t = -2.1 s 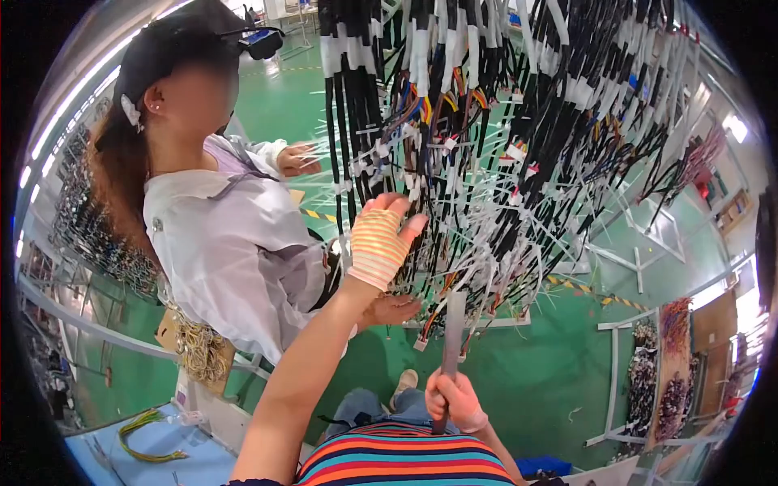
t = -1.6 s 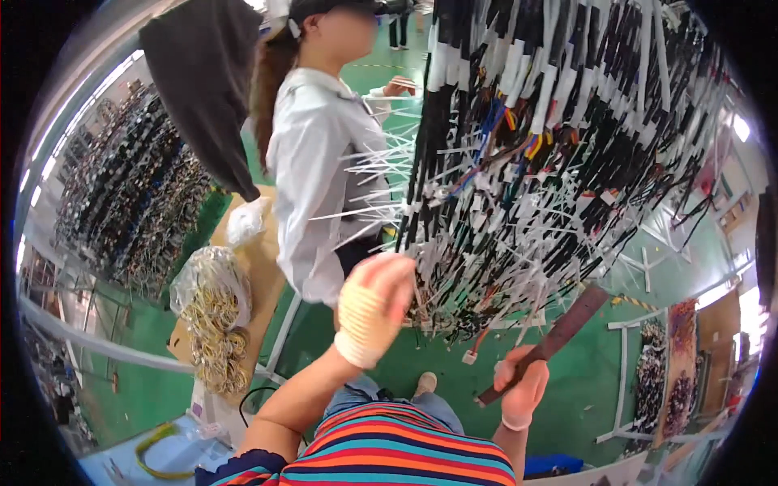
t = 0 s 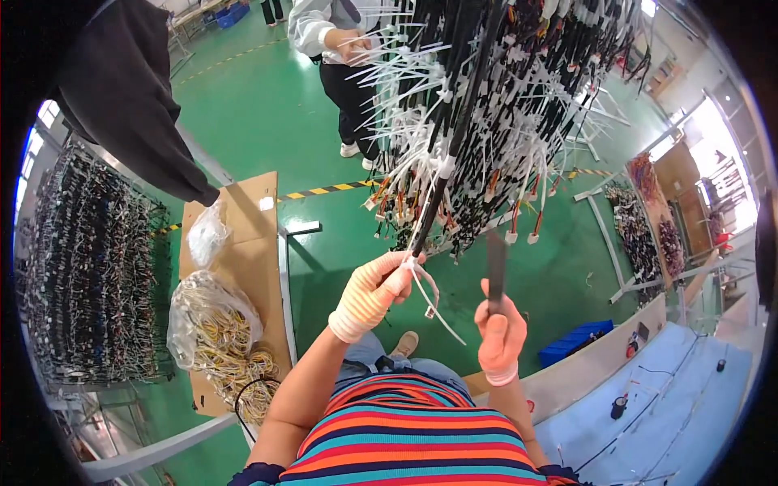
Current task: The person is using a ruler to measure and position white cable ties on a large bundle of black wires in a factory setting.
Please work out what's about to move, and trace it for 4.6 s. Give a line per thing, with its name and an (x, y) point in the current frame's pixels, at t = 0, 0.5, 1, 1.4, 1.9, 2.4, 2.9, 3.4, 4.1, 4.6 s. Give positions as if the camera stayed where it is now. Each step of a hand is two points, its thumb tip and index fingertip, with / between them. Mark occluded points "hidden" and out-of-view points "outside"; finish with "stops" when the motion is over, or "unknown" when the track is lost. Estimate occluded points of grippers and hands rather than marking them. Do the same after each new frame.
steel ruler: (496, 279) (446, 300) (488, 291) (401, 247) (430, 200) (428, 202) (398, 222) (501, 124) (524, 153) (579, 143)
black wire harness with white ties: (446, 170) (432, 168) (441, 171) (445, 175) (429, 170) (422, 173) (408, 181) (438, 224) (429, 190) (506, 200)
left hand: (412, 267)/(422, 259) (378, 271)/(393, 261) (365, 274)/(380, 249) (381, 261)/(397, 239) (406, 209)/(426, 202) (404, 209)/(422, 199) (378, 191)/(395, 215) (398, 229)/(402, 267) (418, 200)/(448, 210) (490, 212)/(512, 228)
right hand: (496, 313)/(485, 283) (446, 315)/(442, 293) (464, 301)/(477, 269) (396, 276)/(442, 230) (411, 221)/(460, 199) (412, 218)/(465, 188) (390, 247)/(436, 196) (460, 182)/(495, 173) (446, 184)/(455, 161) (523, 176)/(519, 179)

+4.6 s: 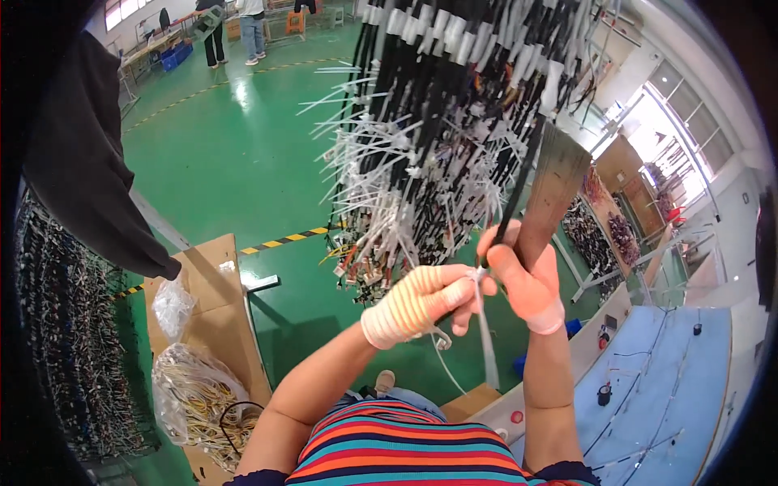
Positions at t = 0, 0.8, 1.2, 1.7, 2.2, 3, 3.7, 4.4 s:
steel ruler: (542, 213) (474, 274) (464, 274) (461, 280) (467, 273) (444, 277) (447, 280) (512, 215)
black wire harness with white ties: (481, 270) (478, 253) (474, 253) (482, 263) (484, 258) (451, 255) stops
left hand: (469, 282)/(487, 289) (471, 278)/(479, 252) (463, 274)/(473, 241) (466, 289)/(473, 261) (463, 285)/(470, 268) (445, 271)/(451, 291) (448, 273)/(463, 284) (443, 263)/(441, 295)
right hand: (496, 250)/(490, 249) (480, 295)/(505, 270) (469, 297)/(492, 265) (464, 297)/(498, 269) (468, 290)/(499, 279) (450, 292)/(473, 257) (452, 300)/(472, 258) (468, 268)/(465, 239)

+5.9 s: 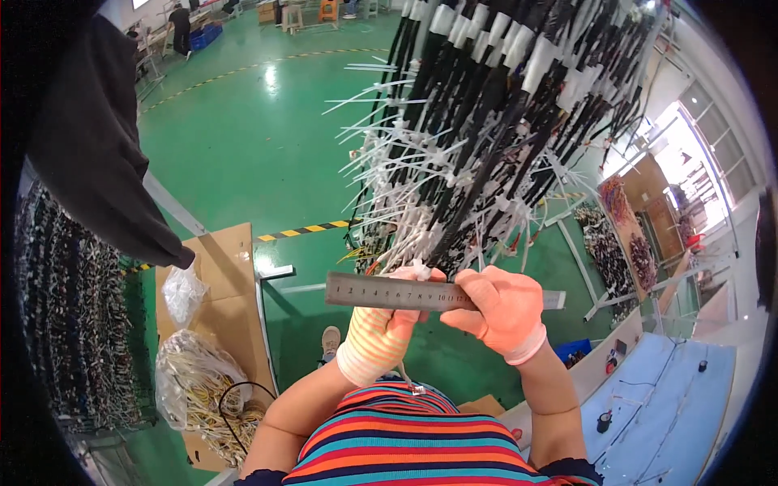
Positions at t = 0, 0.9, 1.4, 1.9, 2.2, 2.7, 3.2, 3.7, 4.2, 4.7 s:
steel ruler: (438, 296) (421, 316) (411, 327) (544, 232) (524, 251) (428, 347) (437, 298) (442, 301) (440, 299) (463, 353)
black wire harness with white ties: (422, 266) (431, 286) (429, 291) (435, 276) (426, 265) (426, 248) (448, 277) (457, 280) (460, 281) (460, 269)
left hand: (427, 303)/(429, 279) (425, 314)/(429, 303) (416, 307)/(434, 314) (435, 294)/(454, 287) (422, 282)/(428, 259) (418, 274)/(419, 255) (433, 315)/(442, 289) (434, 315)/(438, 292) (434, 313)/(443, 291) (415, 326)/(423, 304)
right hand: (443, 319)/(461, 278) (428, 338)/(450, 287) (425, 342)/(445, 287) (469, 279)/(474, 241) (476, 282)/(479, 273) (430, 360)/(454, 333) (438, 318)/(467, 287) (437, 321)/(482, 306) (431, 330)/(479, 301) (452, 375)/(461, 344)

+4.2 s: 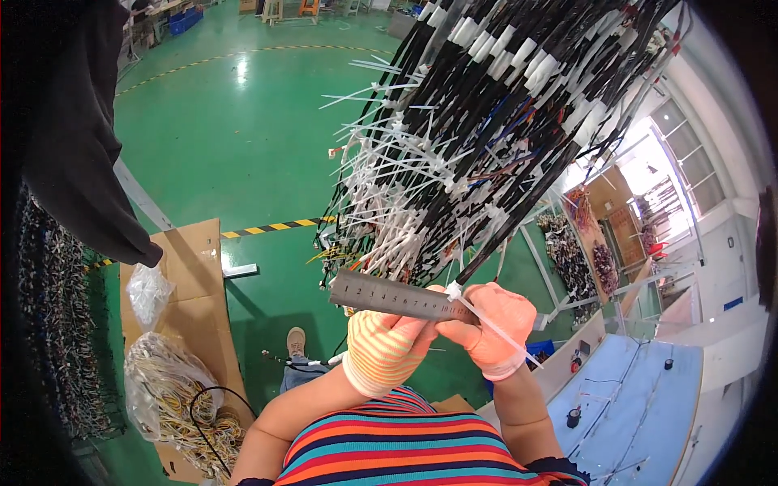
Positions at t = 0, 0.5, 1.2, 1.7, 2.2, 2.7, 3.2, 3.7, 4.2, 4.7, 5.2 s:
steel ruler: (435, 305) (455, 357) (463, 389) (463, 428) (416, 409) (407, 408) (409, 413) (403, 410) stops
black wire harness with white ties: (456, 288) (450, 275) (446, 294) (425, 289) (423, 299) (434, 305) (435, 309) (447, 308) (447, 298) (444, 296) (431, 296)
left hand: (428, 319)/(440, 298) (407, 331)/(413, 309) (364, 398)/(379, 377) (344, 417)/(362, 395) (357, 412)/(368, 406) (367, 420)/(376, 413) (369, 421)/(380, 414) (367, 423)/(379, 422) (363, 414)/(376, 408) (361, 411)/(373, 405) (357, 407)/(368, 408)
right hand: (431, 336)/(471, 307) (448, 378)/(451, 347) (466, 398)/(445, 383) (487, 427)/(435, 422) (406, 422)/(400, 416) (401, 422)/(395, 415) (405, 424)/(394, 415) (416, 421)/(392, 390) (419, 419)/(397, 389) (417, 425)/(400, 387) (408, 426)/(396, 390)

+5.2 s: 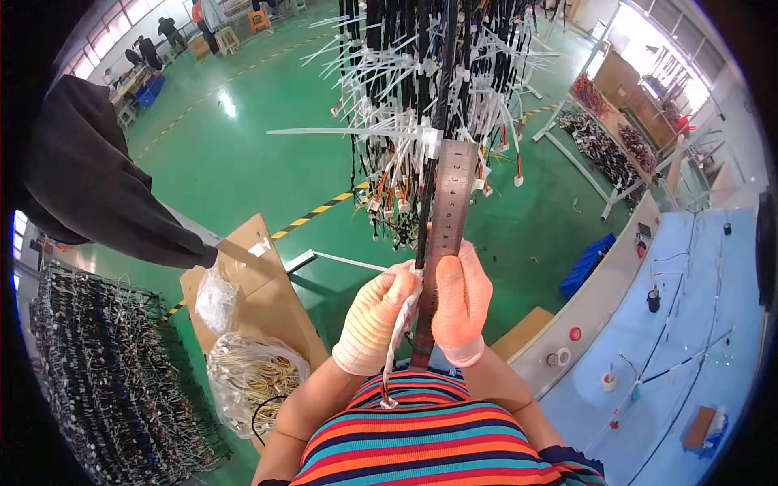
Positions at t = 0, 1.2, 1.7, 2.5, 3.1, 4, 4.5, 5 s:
steel ruler: (445, 243) (445, 243) (447, 241) (433, 180) (433, 176) (484, 127) (533, 144) (572, 151)
black wire harness with white ties: (433, 141) (421, 141) (425, 136) (434, 139) (426, 129) (415, 113) (476, 113) (435, 46)
left hand: (407, 270)/(420, 274) (407, 275)/(425, 275) (410, 266)/(429, 272) (401, 263)/(424, 286) (407, 271)/(434, 296) (443, 255)/(444, 250) (473, 242)/(474, 224) (424, 103)/(418, 100)
right hand: (454, 261)/(433, 234) (449, 253)/(431, 230) (455, 252)/(440, 226) (414, 210)/(446, 156) (412, 200)/(439, 148) (448, 150)/(435, 167) (497, 153)/(491, 159) (546, 152)/(532, 140)

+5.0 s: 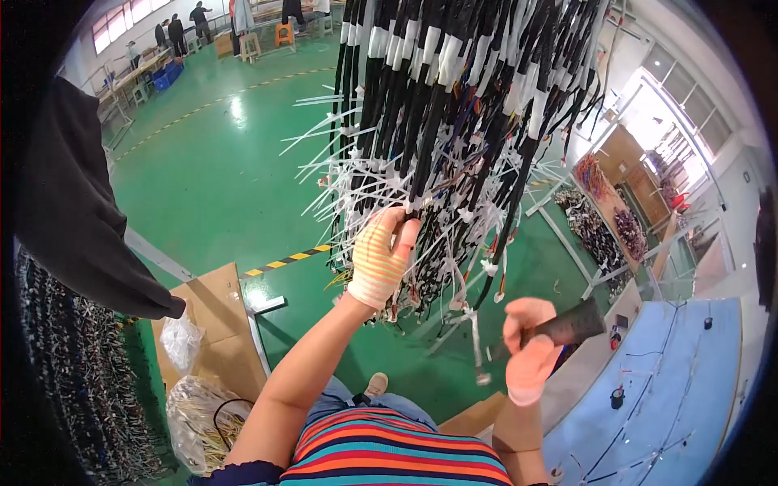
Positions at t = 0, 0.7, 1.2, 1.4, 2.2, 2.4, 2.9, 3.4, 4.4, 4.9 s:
steel ruler: (557, 332) (423, 256) (405, 314) (417, 323) (405, 321) (415, 313) (399, 346) (400, 337) (418, 355) (465, 249)
pair of black wire harnesses: (413, 204) (362, 251) (357, 258) (358, 266) (382, 296) (383, 293) (372, 304) (387, 315) (391, 300) (398, 278)
left hand: (412, 227)/(406, 220) (354, 274)/(367, 267) (350, 282)/(364, 274) (350, 287)/(370, 289) (383, 353)/(385, 326) (380, 337)/(385, 335) (358, 315)/(376, 341) (371, 333)/(401, 345) (392, 325)/(385, 315) (383, 306)/(376, 280)
right hand: (529, 327)/(518, 309) (424, 286)/(403, 272) (366, 336)/(367, 322) (381, 339)/(384, 326) (381, 334)/(425, 289) (383, 339)/(426, 285) (389, 377)/(413, 314) (374, 363)/(420, 303) (406, 377)/(442, 323) (418, 286)/(427, 280)

